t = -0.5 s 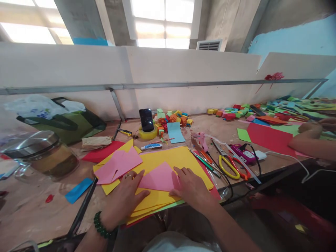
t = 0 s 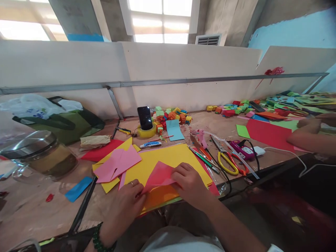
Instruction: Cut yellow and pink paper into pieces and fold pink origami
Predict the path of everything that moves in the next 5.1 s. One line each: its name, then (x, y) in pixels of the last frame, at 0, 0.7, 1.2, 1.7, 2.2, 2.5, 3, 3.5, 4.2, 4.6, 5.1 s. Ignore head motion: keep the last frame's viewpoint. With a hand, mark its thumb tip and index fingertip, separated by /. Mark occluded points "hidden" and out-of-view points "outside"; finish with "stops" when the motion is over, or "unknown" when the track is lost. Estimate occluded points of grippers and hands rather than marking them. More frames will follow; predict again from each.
pink origami paper sheet: (160, 177) (164, 179) (169, 176) (164, 182) (161, 180) (166, 186) (164, 180) (163, 178) (165, 181) (164, 186) (167, 191)
left hand: (144, 192)/(140, 203) (141, 183)/(147, 167) (146, 211)/(151, 197) (154, 196)/(153, 174) (147, 206)/(160, 191) (141, 213)/(159, 202) (148, 181)/(143, 188) (148, 178)/(144, 185) (152, 179)/(145, 183) (149, 181)/(145, 187) (149, 185)/(144, 189)
right hand: (173, 177)/(171, 183) (178, 173)/(168, 168) (201, 180)/(190, 180) (173, 182)/(173, 163) (179, 185)/(177, 190) (189, 192)/(178, 193) (178, 175)/(183, 179) (170, 175)/(177, 167) (177, 179)/(180, 167) (179, 172)/(184, 179) (182, 171)/(185, 175)

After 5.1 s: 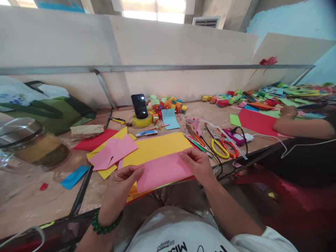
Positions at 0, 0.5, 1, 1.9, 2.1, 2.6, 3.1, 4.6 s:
pink origami paper sheet: (164, 172) (164, 173) (163, 174) (160, 157) (159, 159) (157, 158) (158, 159) (161, 158)
left hand: (146, 169)/(142, 173) (143, 169)/(142, 174) (142, 172)/(138, 176) (143, 154)/(140, 158) (144, 156)/(145, 156) (145, 164)/(160, 165) (142, 165)/(157, 169) (155, 175)/(159, 175)
right hand: (179, 154)/(181, 159) (179, 157)/(182, 161) (180, 155)/(181, 159) (171, 147)/(175, 152) (171, 150)/(174, 153) (169, 158)/(161, 164) (166, 166)/(161, 170) (181, 168)/(180, 171)

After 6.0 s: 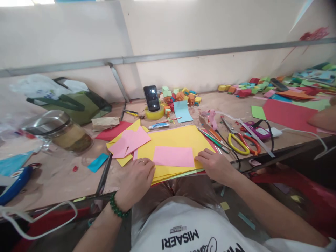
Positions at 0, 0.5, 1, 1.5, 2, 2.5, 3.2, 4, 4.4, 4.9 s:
pink origami paper sheet: (174, 157) (170, 147) (172, 159) (175, 165) (175, 157) (174, 156) (175, 158) (176, 160) (176, 161) (172, 162)
left hand: (153, 166)/(155, 164) (153, 161)/(159, 156) (157, 175)/(167, 167) (150, 171)/(162, 171) (157, 160)/(156, 164) (160, 158)/(154, 163) (159, 159)/(156, 163) (158, 156)/(155, 159) (158, 157)/(152, 157) (156, 157)/(151, 158)
right hand: (203, 160)/(198, 164) (203, 151)/(201, 138) (190, 163)/(183, 164) (192, 172)/(187, 167) (191, 157)/(192, 163) (183, 155)/(186, 144) (181, 158)/(185, 154) (185, 154)/(190, 155) (188, 155)/(189, 154) (187, 149)/(188, 153)

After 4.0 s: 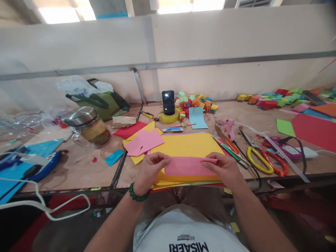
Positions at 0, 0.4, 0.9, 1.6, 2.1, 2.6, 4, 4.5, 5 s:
pink origami paper sheet: (189, 167) (189, 167) (186, 167) (188, 168) (186, 169) (190, 168) (182, 160) stops
left hand: (173, 160)/(169, 161) (173, 160)/(166, 160) (172, 161)/(166, 161) (172, 161)/(164, 158) (169, 162)/(163, 160) (171, 162)/(165, 162) (167, 164)/(178, 166) (170, 177)/(181, 164) (169, 183)/(182, 167)
right hand: (200, 162)/(204, 164) (203, 163)/(204, 163) (204, 157)/(204, 161) (206, 159)/(206, 159) (207, 160)/(208, 157) (206, 158)/(207, 157) (192, 166)/(183, 168) (203, 167)/(189, 161) (189, 176)/(184, 173)

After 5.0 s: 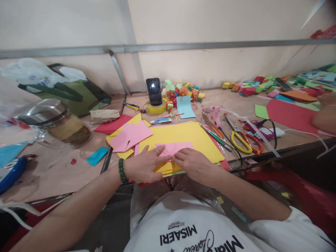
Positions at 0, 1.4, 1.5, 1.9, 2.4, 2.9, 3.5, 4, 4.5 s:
pink origami paper sheet: (173, 150) (174, 152) (174, 152) (174, 152) (174, 152) (178, 150) (180, 152) (181, 157) (182, 165)
left hand: (160, 175)/(172, 158) (154, 177)/(160, 164) (156, 177)/(160, 164) (154, 173)/(158, 165) (160, 152)/(155, 150) (167, 156)/(163, 160) (169, 163)/(168, 164) (164, 156)/(162, 157) (164, 160)/(163, 162)
right hand: (180, 166)/(174, 163) (191, 162)/(188, 166) (182, 164)/(178, 166) (197, 165)/(192, 168) (204, 165)/(193, 165) (197, 148)/(199, 130) (198, 150)/(195, 143) (199, 156)/(199, 150) (200, 153)/(201, 145)

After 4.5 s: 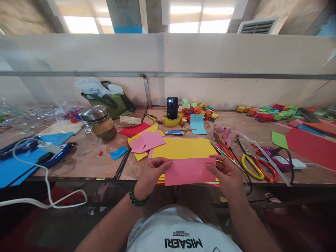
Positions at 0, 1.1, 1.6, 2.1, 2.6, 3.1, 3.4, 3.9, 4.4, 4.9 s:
pink origami paper sheet: (190, 172) (190, 171) (186, 161) (185, 161) (184, 162) (181, 160) (182, 158) (187, 160) stops
left hand: (176, 162)/(173, 166) (181, 161)/(175, 167) (172, 149)/(173, 143) (163, 165)/(173, 162) (166, 167)/(172, 165) (169, 170)/(173, 169) (168, 170)/(172, 170) (168, 170)/(172, 170) (164, 171)/(175, 167) (171, 168)/(174, 167)
right hand: (207, 164)/(209, 158) (206, 161)/(209, 147) (179, 151)/(176, 143) (179, 152)/(176, 144) (180, 153)/(176, 144) (180, 153)/(175, 149) (183, 167)/(180, 168) (190, 174)/(191, 177) (208, 177)/(203, 181) (224, 178)/(214, 179)

